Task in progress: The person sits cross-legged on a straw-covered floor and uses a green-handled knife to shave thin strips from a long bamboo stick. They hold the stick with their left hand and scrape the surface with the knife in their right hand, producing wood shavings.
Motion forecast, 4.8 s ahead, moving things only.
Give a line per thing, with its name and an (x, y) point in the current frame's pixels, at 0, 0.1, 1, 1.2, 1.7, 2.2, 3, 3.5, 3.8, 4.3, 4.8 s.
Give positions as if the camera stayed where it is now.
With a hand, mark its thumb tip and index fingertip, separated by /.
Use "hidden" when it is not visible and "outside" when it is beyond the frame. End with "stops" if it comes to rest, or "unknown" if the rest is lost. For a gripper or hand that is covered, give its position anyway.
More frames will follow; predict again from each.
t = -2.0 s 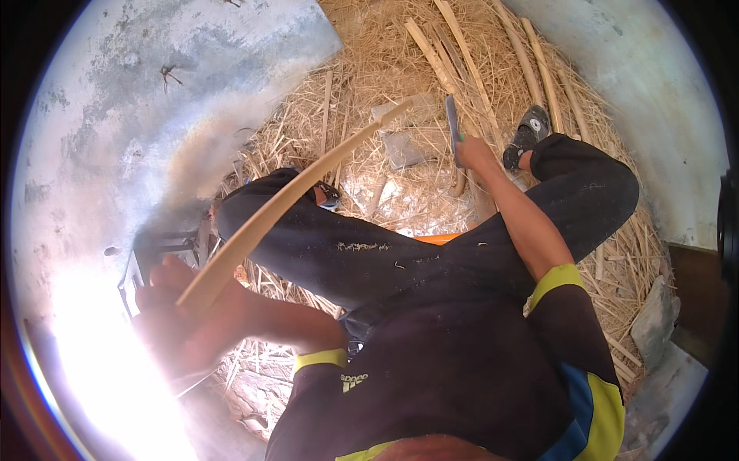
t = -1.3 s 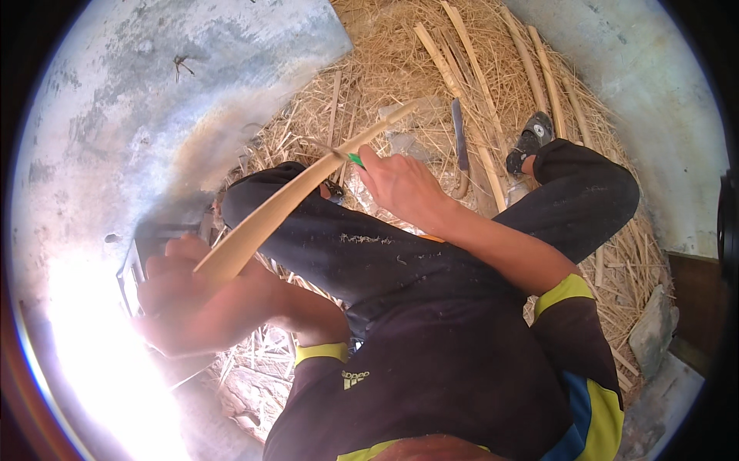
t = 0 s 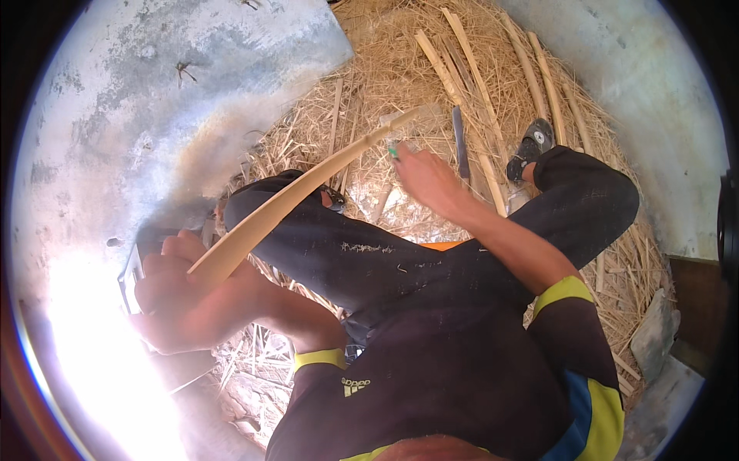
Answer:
long flat bamboo strip: (300, 188) (297, 192) (309, 181) (316, 177) (311, 177) (308, 188) (313, 204) (328, 194) (326, 194) (328, 183) (323, 186)
green-handled knife: (390, 149) (362, 161) (381, 146) (393, 139) (416, 133) (448, 137) (420, 151) (385, 170) (382, 165) (377, 157) (373, 151)
left hand: (130, 312)/(187, 292) (130, 316)/(187, 297) (127, 312)/(186, 296) (142, 307)/(196, 288) (134, 314)/(195, 298) (143, 334)/(203, 310) (188, 385)/(245, 318) (196, 380)/(238, 326) (192, 378)/(236, 322) (159, 338)/(204, 315) (154, 331)/(197, 307)
right hand: (397, 165)/(402, 161) (383, 168)/(391, 165) (393, 154)/(400, 150) (397, 151)/(407, 149) (413, 139)/(424, 141) (447, 140)/(456, 145) (373, 196)/(390, 197) (378, 192)/(393, 193) (382, 169)/(397, 181) (380, 171)/(395, 187) (373, 154)/(388, 159)

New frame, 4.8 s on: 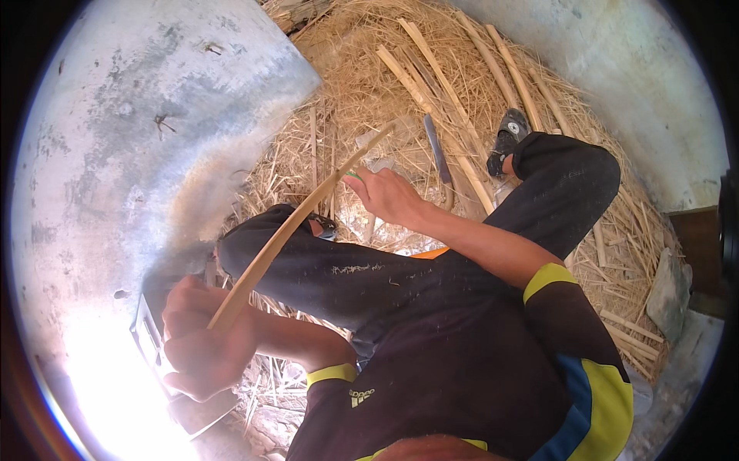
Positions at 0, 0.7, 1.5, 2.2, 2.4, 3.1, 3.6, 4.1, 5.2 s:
long flat bamboo strip: (298, 216) (282, 212) (289, 219) (276, 238) (283, 239) (279, 245) (292, 232) (298, 218) (248, 260)
green-handled knife: (349, 173) (348, 164) (338, 190) (323, 232) (342, 212) (349, 193) (358, 181) (380, 148) (295, 232)
left hand: (167, 361)/(203, 337) (143, 333)/(183, 318) (159, 355)/(203, 325) (188, 387)/(227, 339) (189, 390)/(229, 344) (193, 381)/(232, 343) (189, 389)/(232, 344) (180, 381)/(225, 343) (147, 353)/(205, 321)
right hand: (349, 176)/(365, 178) (364, 166)/(378, 168) (443, 164)/(447, 163) (340, 237)/(352, 223) (345, 224)/(359, 212) (352, 212)/(367, 204) (370, 189)/(380, 185) (381, 161)/(391, 158) (309, 248)/(318, 227)

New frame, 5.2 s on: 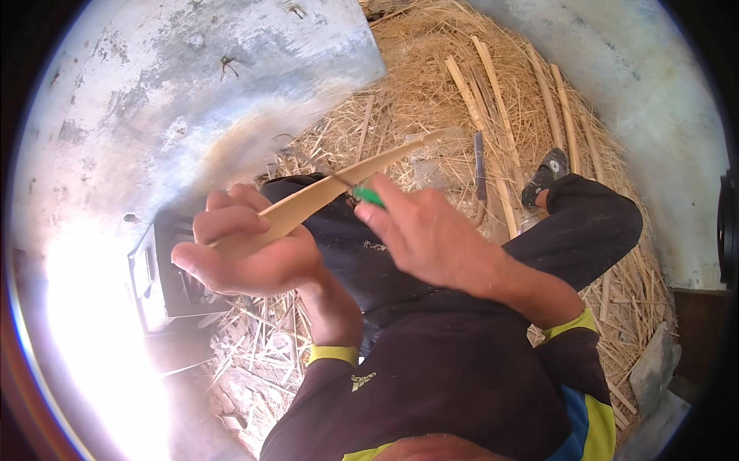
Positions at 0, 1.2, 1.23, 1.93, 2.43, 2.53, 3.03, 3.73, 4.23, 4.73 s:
long flat bamboo strip: (321, 191) (357, 178) (360, 174) (369, 170) (362, 169) (356, 173) (361, 170) (356, 163) stops
green-handled knife: (356, 190) (371, 184) (378, 177) (391, 167) (387, 160) (387, 161) (434, 160) (391, 159) (424, 159) (422, 159)
left hand: (171, 254)/(249, 241) (166, 249)/(244, 233) (166, 250)/(244, 234) (179, 248)/(254, 235) (173, 247)/(238, 233) (168, 247)/(229, 232) (163, 239)/(232, 233) (165, 240)/(219, 250) (169, 253)/(227, 256) (173, 241)/(225, 247)
right hand: (367, 207)/(377, 193) (381, 198)/(394, 185) (385, 195)/(398, 183) (397, 179)/(407, 172) (393, 178)/(403, 167) (393, 177)/(402, 165) (436, 174)/(441, 169) (400, 175)/(408, 166) (423, 175)/(433, 173) (416, 174)/(425, 171)

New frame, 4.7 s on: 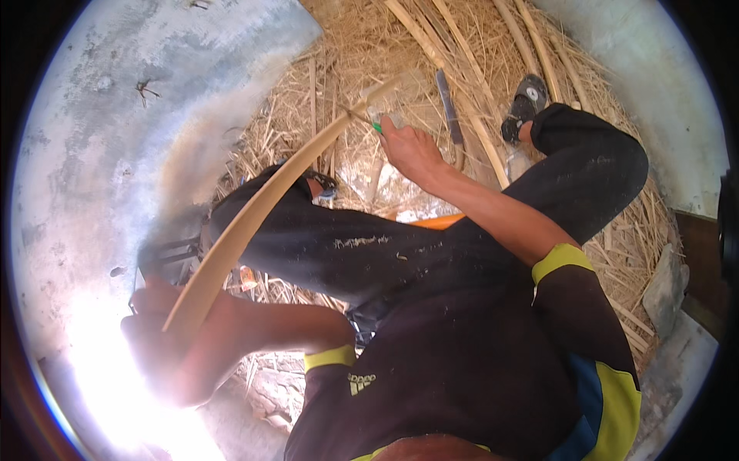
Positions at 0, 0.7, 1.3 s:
green-handled knife: (374, 124) (360, 129) (353, 125)

